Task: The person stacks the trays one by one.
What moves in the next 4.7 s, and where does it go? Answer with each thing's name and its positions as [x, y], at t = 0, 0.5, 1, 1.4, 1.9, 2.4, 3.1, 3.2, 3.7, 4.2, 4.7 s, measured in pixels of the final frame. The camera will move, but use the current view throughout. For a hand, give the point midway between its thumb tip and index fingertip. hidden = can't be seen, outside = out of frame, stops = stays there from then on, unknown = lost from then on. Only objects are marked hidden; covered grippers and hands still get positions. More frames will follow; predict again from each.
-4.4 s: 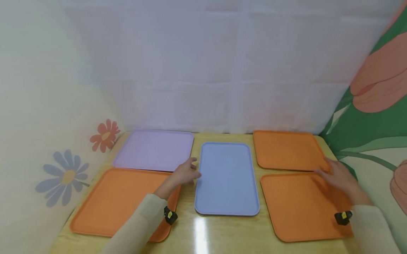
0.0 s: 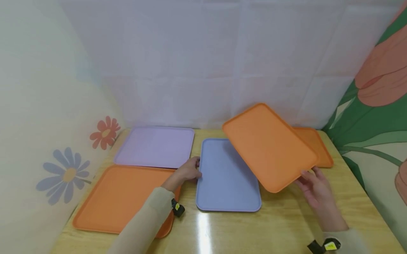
orange plastic tray: [270, 145] [256, 146] [252, 148] [248, 151] [243, 151] [238, 151] [234, 163] [234, 165] [233, 167] [231, 167] [230, 168]
left hand: [188, 167] [187, 167] [187, 167] [192, 156] [194, 148] [194, 147] [190, 149] [191, 150] [192, 151] [191, 151] [190, 154]
right hand: [288, 164] [272, 168] [265, 172] [262, 174] [257, 174] [252, 174] [255, 152] [253, 151] [248, 153] [246, 155] [243, 155]

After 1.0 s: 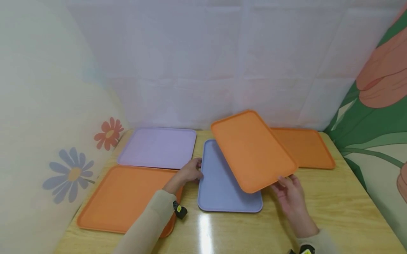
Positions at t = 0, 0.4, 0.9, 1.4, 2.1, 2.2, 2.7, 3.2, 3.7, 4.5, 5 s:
orange plastic tray: [253, 149] [249, 151] [244, 152] [240, 152] [235, 164] [235, 166] [234, 168] [232, 168] [232, 169] [230, 172] [229, 173]
left hand: [189, 167] [194, 156] [196, 149] [196, 148] [192, 150] [192, 151] [193, 152] [193, 152] [192, 155] [191, 158] [190, 159]
right hand: [266, 173] [263, 175] [259, 175] [253, 174] [256, 153] [254, 152] [250, 154] [247, 156] [245, 156] [242, 158] [241, 160]

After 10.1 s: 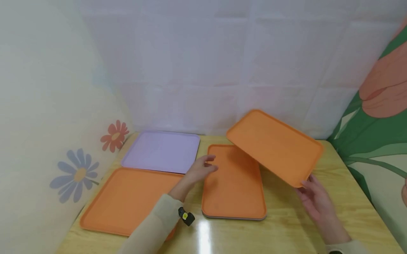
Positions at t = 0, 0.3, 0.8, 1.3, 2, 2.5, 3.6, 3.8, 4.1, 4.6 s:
orange plastic tray: hidden [265, 143] [251, 143] [245, 143] [241, 150] [243, 165] [235, 170] [235, 171] stops
left hand: [203, 161] [209, 155] [209, 150] [205, 150] [196, 147] [198, 152] [194, 157] [194, 158] [193, 161] [194, 162]

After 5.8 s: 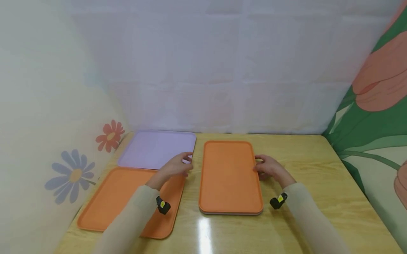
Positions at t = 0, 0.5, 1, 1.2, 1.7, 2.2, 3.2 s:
orange plastic tray: [132, 199] [132, 199] [132, 199] [132, 199] [132, 199] [141, 204] hidden
left hand: [180, 159] [137, 157] [110, 165] [106, 168] [103, 175] [103, 173] unknown

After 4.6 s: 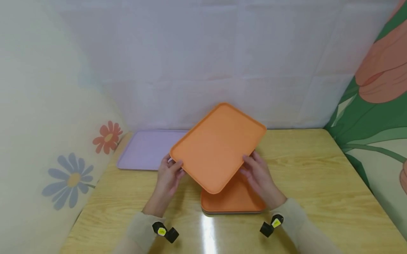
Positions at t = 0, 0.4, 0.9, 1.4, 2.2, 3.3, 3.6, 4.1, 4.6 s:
orange plastic tray: [218, 146] [222, 146] [227, 154] [229, 164] [231, 166] [232, 167] [232, 169] [233, 172] [232, 173]
left hand: [166, 155] [171, 158] [179, 158] [185, 154] [189, 156] [190, 160] [191, 161] stops
right hand: [231, 151] [236, 149] [243, 149] [242, 151] [243, 152] [243, 154] [242, 155] [242, 159] [242, 160]

